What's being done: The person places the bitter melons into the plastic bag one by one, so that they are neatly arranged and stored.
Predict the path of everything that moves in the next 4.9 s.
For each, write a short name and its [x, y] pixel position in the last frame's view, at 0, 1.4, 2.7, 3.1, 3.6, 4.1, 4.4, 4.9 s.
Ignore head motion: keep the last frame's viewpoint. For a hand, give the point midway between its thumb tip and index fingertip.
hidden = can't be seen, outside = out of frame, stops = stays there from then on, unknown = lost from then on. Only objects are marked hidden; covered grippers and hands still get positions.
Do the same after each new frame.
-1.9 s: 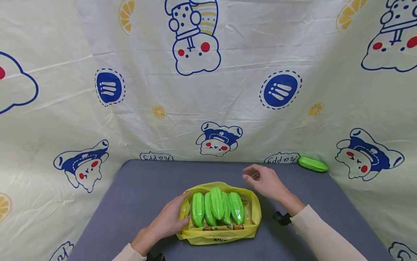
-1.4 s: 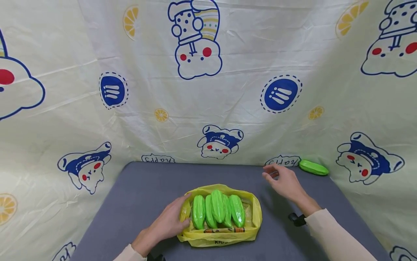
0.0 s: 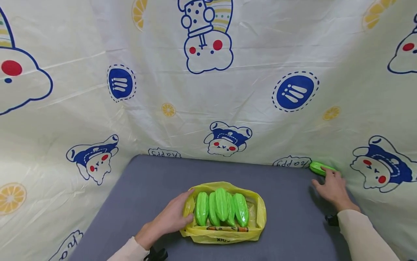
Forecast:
green bitter melon: [323, 170] [320, 178] [316, 182] [310, 184] [306, 186] [301, 187] [296, 189] [289, 188]
right hand: [323, 171] [327, 177] [321, 180] [317, 183] [311, 183] [305, 185] [301, 186] [293, 184]

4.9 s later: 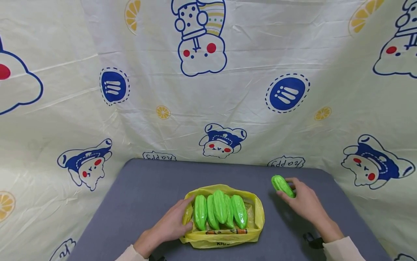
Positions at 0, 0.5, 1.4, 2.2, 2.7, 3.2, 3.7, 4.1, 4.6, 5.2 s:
green bitter melon: [283, 188] [277, 190] [267, 191] [257, 194] [249, 197] [244, 201] [240, 204] [238, 206] stops
right hand: [287, 184] [280, 184] [270, 184] [260, 187] [252, 189] [246, 191] [242, 192] stops

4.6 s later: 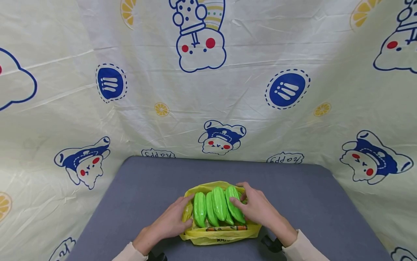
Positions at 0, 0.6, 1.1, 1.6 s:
right hand: [239, 191] [242, 190] [251, 189] [260, 188]

